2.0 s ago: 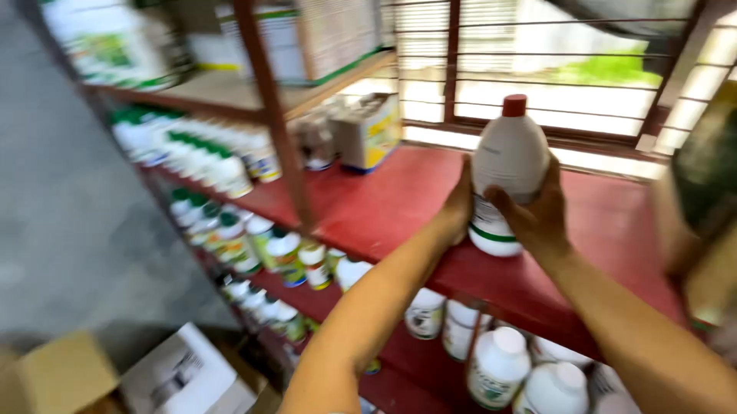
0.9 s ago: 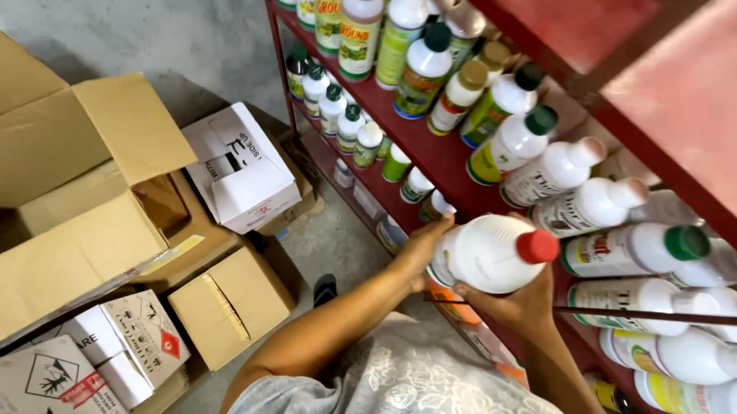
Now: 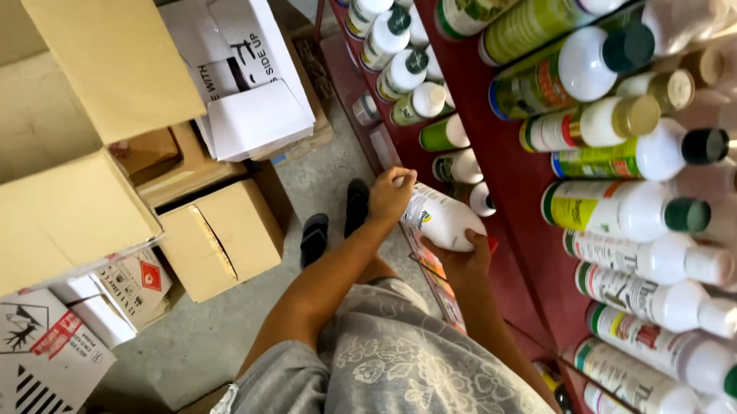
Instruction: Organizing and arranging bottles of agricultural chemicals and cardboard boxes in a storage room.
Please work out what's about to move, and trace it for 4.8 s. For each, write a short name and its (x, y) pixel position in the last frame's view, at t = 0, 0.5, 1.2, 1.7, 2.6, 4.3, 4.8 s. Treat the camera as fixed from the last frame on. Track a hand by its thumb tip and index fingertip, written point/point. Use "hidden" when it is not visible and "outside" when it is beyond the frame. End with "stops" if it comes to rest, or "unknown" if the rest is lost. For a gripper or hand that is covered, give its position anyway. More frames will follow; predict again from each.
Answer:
white bottle with red cap: (444, 221) (425, 181) (418, 173) (418, 177) (404, 217) hidden hidden
left hand: (415, 171)/(408, 173) (433, 172)/(401, 165) (422, 172)/(405, 164) (410, 184)/(397, 187) (163, 230)/(152, 214) unknown
right hand: (470, 232)/(459, 213) (438, 193)/(447, 176) (426, 178)/(438, 168) (413, 185)/(421, 181) (179, 215)/(176, 198) unknown

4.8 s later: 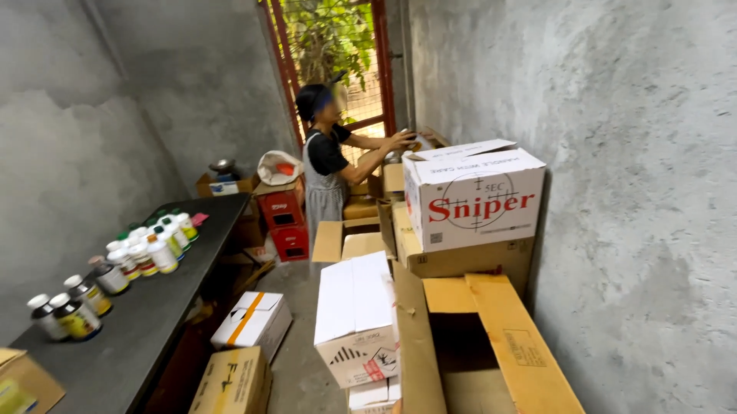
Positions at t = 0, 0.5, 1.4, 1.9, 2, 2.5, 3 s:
long brown cardboard box with red-printed tape: (478, 351) (460, 358) (482, 353) (464, 329) (464, 329) (462, 333) (457, 347)

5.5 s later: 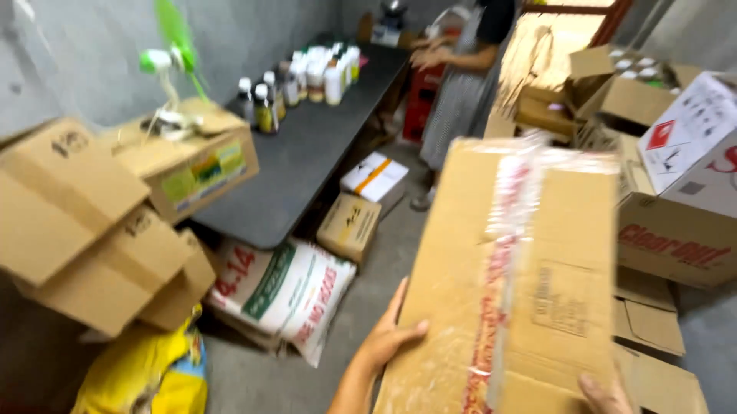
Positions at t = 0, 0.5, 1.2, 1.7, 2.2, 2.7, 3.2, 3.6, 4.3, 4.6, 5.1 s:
long brown cardboard box with red-printed tape: (512, 282) (423, 271) (395, 286) (397, 318) (359, 321) (281, 346) (203, 391) (163, 380) (153, 383) (163, 379) (193, 374)
left hand: (428, 326)/(410, 279) (365, 315)/(347, 285) (345, 333)/(321, 314) (354, 375)/(316, 368) (316, 371)/(287, 368) (235, 402)/(216, 408) outside outside outside outside unknown
right hand: (577, 368)/(590, 335) (484, 303)/(493, 271) (466, 292)/(462, 258) (461, 307)/(443, 275) (418, 299)/(404, 271) (321, 303)/(313, 286) (224, 340)/(214, 328) (200, 339)/(188, 324) (194, 344)/(184, 324) (193, 342)/(177, 325) (264, 349)/(243, 325)

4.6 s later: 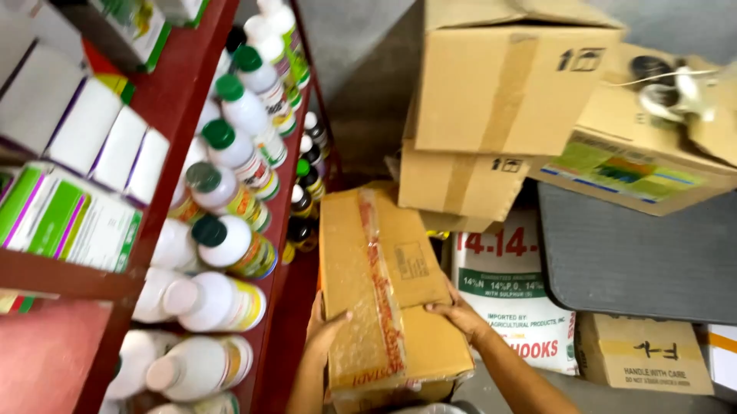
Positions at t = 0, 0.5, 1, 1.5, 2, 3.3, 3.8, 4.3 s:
long brown cardboard box with red-printed tape: (386, 293) (407, 319) (419, 401) (578, 305) outside outside outside outside
right hand: (426, 308)/(430, 269) (451, 376)/(461, 328) outside outside outside outside outside outside/(702, 40)

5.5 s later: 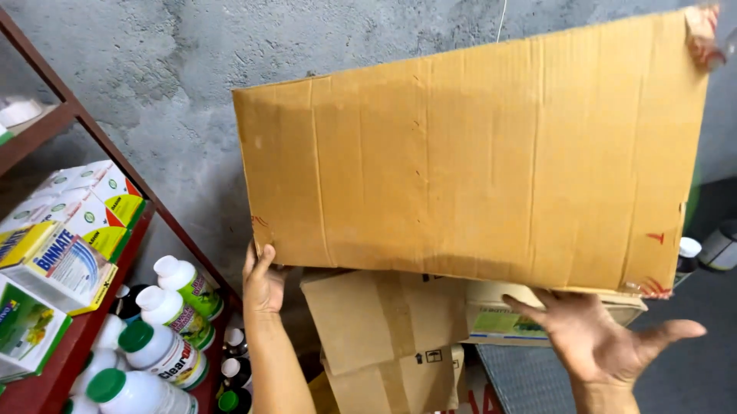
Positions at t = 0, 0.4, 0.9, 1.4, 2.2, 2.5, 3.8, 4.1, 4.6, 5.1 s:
long brown cardboard box with red-printed tape: (472, 167) (451, 170) (381, 171) (406, 175) (262, 216) (262, 216) hidden hidden hidden hidden
left hand: (270, 247)/(264, 228) (265, 257)/(250, 235) (267, 271)/(243, 256) (290, 291)/(246, 284) (372, 394)/(331, 352) outside outside outside unknown
right hand: (719, 326)/(589, 240) (651, 245)/(618, 222) (558, 216)/(521, 209) (526, 230)/(510, 220) (377, 346)/(385, 309) outside unknown

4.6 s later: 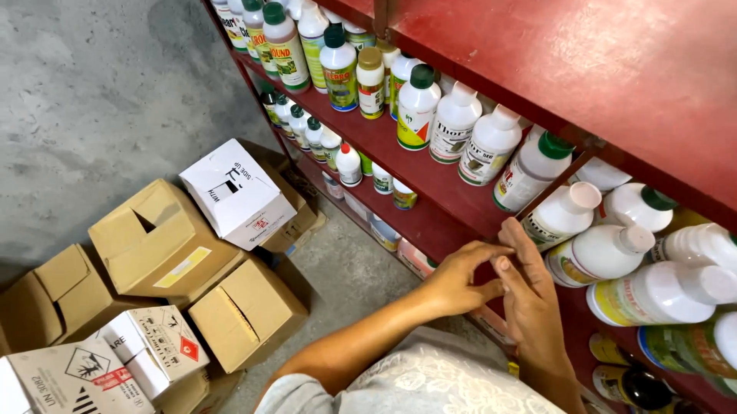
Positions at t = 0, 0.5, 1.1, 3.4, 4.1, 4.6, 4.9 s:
white bottle with green cap and yellow label: (417, 109) (417, 109) (398, 114) (399, 98) outside outside outside
left hand: (504, 285)/(509, 249) (442, 222)/(453, 196) (393, 126)/(397, 88) unknown
right hand: (502, 260)/(509, 224) (440, 203)/(454, 175) (407, 87)/(415, 79) (380, 92)/(418, 66) outside outside outside

